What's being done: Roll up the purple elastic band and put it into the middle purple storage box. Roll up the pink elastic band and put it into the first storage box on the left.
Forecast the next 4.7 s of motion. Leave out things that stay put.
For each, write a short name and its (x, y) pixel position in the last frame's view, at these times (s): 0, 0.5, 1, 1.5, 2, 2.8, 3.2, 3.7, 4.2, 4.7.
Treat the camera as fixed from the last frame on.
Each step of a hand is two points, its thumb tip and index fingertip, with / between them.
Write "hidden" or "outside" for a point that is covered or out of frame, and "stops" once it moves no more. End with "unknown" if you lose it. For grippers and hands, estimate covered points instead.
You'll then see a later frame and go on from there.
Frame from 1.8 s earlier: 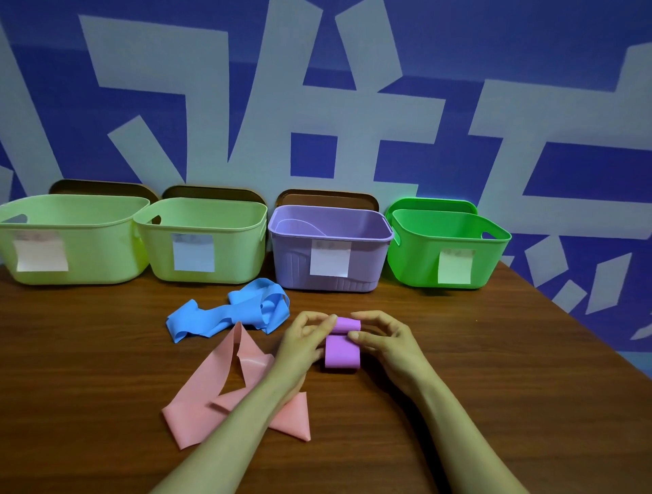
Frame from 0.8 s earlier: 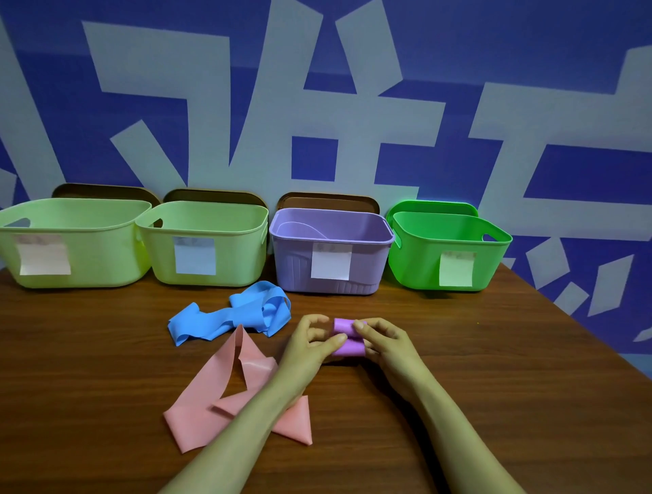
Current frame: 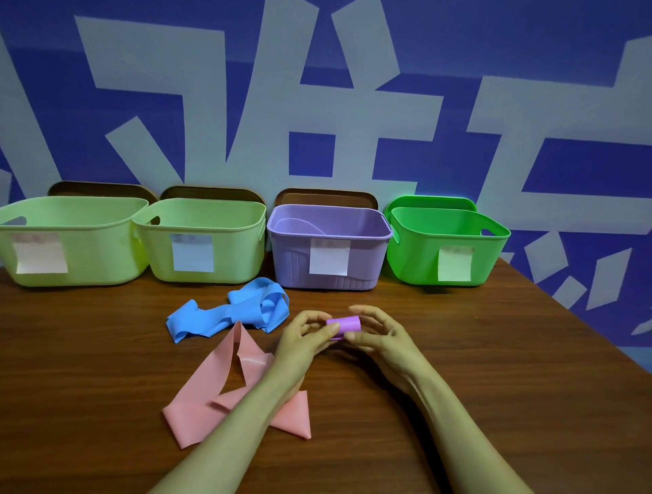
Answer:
purple elastic band: (343, 326) (341, 323) (341, 319) (326, 197) (326, 192) (331, 251) (331, 253) (332, 245) stops
left hand: (336, 325)/(333, 318) (340, 337)/(335, 317) (339, 340)/(336, 320) (324, 217)/(322, 207) (313, 206)/(323, 201) (314, 248)/(316, 257) (314, 250)/(322, 257) (309, 232)/(317, 234) (281, 180)/(284, 174) (255, 307)/(250, 294)
right hand: (346, 338)/(346, 313) (346, 330)/(352, 306) (341, 329)/(342, 322) (330, 204)/(333, 196) (326, 201)/(330, 194) (333, 256)/(338, 262) (335, 261)/(338, 266) (335, 239)/(336, 242) (324, 169)/(324, 165) (281, 288)/(287, 274)

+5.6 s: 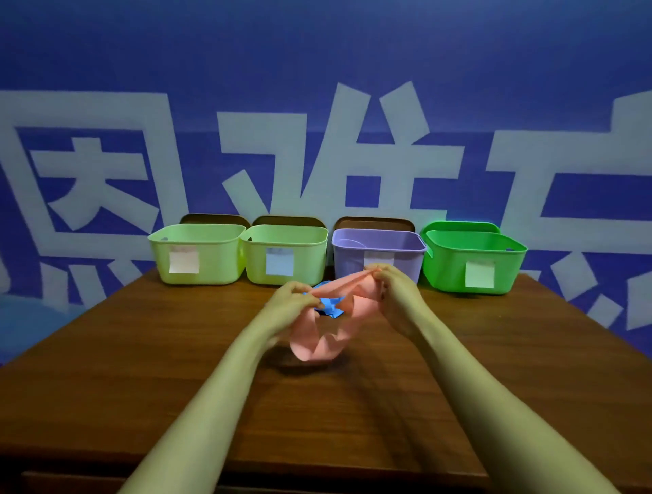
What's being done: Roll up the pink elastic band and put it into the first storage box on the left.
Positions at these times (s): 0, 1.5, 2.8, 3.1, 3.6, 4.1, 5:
pink elastic band: (336, 322) (350, 269) (380, 292) (374, 306) (371, 307) (380, 295) (389, 288)
left hand: (319, 304)/(317, 295) (296, 254)/(300, 257) (346, 244)/(349, 244) (326, 247)/(332, 241) (370, 242)/(379, 230) (398, 248)/(391, 240) (398, 283)/(400, 283)
right hand: (372, 278)/(360, 271) (401, 237)/(399, 243) (411, 251)/(400, 256) (401, 275)/(406, 301) (397, 231)/(392, 230) (391, 207)/(394, 207) (403, 199)/(403, 197)

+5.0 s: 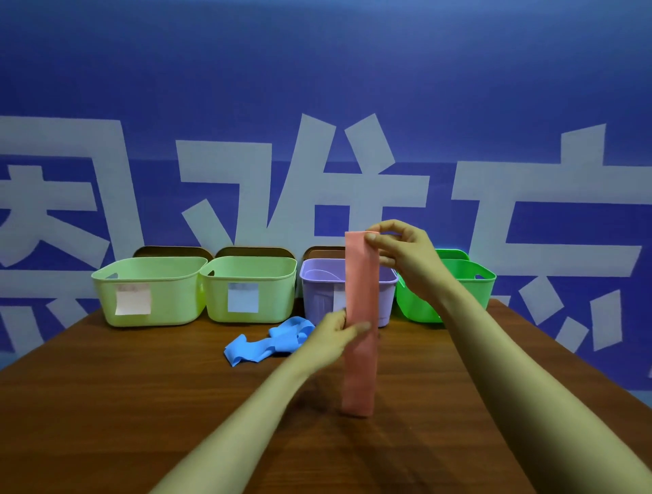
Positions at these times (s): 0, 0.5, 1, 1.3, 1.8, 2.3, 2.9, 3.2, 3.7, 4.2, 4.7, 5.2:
pink elastic band: (361, 324) (354, 404) (357, 424) (356, 422) (356, 414) (356, 415) (356, 419) (356, 418) (354, 414) (353, 410) (350, 401) (351, 398)
left hand: (367, 325)/(369, 324) (351, 360)/(319, 355) (345, 343)/(336, 336) (347, 342)/(344, 337) (348, 332)/(348, 334) stops
right hand: (367, 235)/(367, 234) (355, 320)/(357, 318) (357, 338)/(355, 336) (356, 337)/(353, 332) (356, 338)/(348, 332) (355, 331)/(350, 333) (354, 340)/(352, 334) (352, 334)/(351, 327) (355, 338)/(354, 333) (351, 336)/(353, 328) (356, 332)/(355, 332) (354, 343)/(358, 332)

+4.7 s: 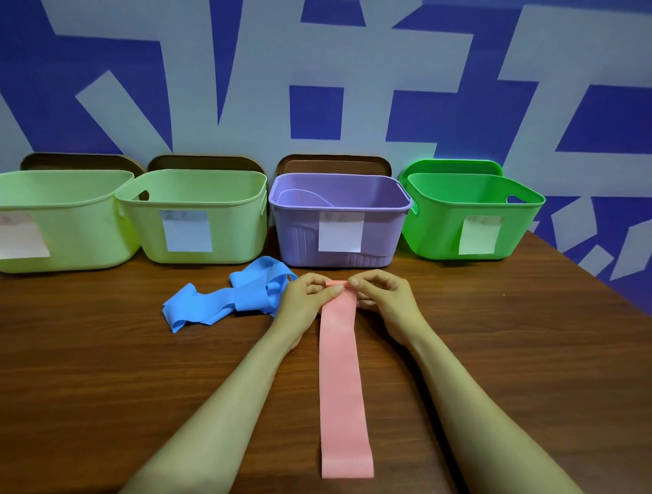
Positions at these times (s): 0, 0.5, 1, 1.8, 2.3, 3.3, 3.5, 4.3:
pink elastic band: (341, 373) (342, 370) (342, 361) (345, 359) (344, 354) (347, 335) (346, 332) (344, 326)
right hand: (351, 281)/(349, 280) (348, 296)/(353, 281) (348, 280)/(346, 277) (346, 294)/(347, 284) (347, 286)/(344, 287) (354, 270)/(345, 277) (350, 279)/(347, 281) (352, 283)/(351, 268)

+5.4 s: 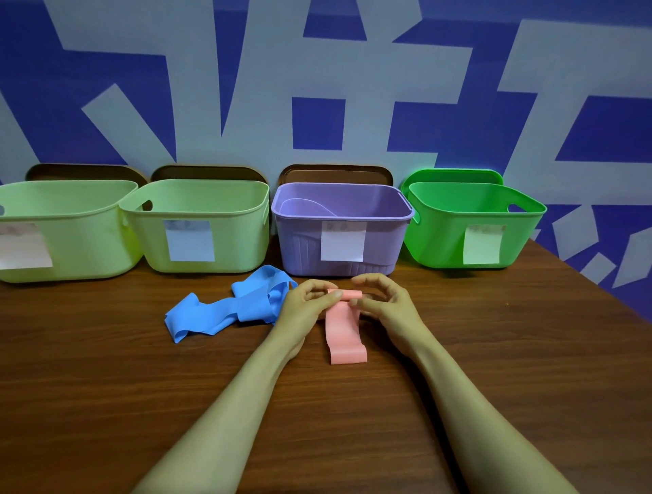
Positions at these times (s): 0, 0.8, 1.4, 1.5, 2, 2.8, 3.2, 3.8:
pink elastic band: (344, 324) (344, 305) (317, 342) (315, 346) (318, 344) (319, 336) (326, 329) (324, 335)
left hand: (340, 294)/(338, 287) (337, 280)/(339, 279) (315, 322)/(310, 310) (312, 324)/(309, 311) (323, 348)/(316, 328) (315, 334)/(313, 316) (322, 338)/(320, 316) (324, 343)/(326, 333)
right hand: (350, 302)/(351, 283) (348, 289)/(348, 276) (328, 314)/(323, 318) (327, 319)/(321, 320) (330, 313)/(326, 319) (320, 340)/(316, 320) (326, 345)/(330, 316) (326, 328)/(328, 319)

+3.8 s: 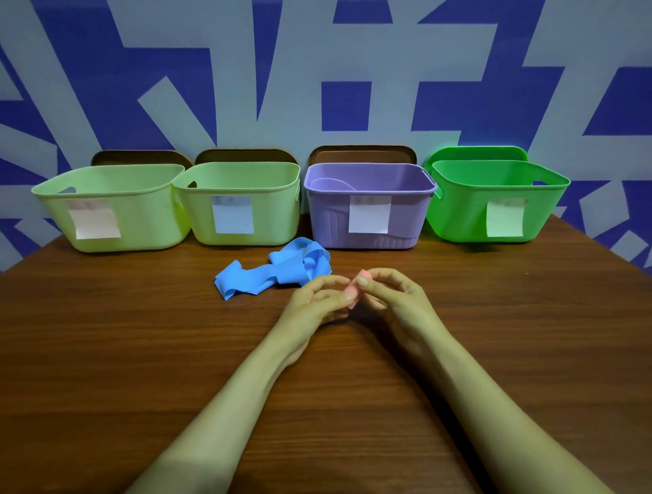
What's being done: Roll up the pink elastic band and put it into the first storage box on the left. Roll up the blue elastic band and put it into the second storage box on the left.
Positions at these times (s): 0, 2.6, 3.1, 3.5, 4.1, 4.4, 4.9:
pink elastic band: (356, 287) (126, 214) (124, 214) (124, 214) hidden hidden hidden
blue elastic band: (275, 271) (275, 271) (275, 271) (275, 271) (300, 277) (320, 294) (373, 266)
left hand: (356, 295)/(357, 288) (105, 198)/(117, 208) (160, 107)/(166, 103) (259, 212)/(264, 203) (310, 277)/(309, 272) (318, 288)/(326, 288) (301, 238)/(313, 231)
right hand: (357, 280)/(358, 275) (137, 207)/(137, 211) (188, 84)/(186, 83) (297, 167)/(297, 163) (315, 273)/(322, 265) (352, 289)/(350, 298) (458, 221)/(455, 231)

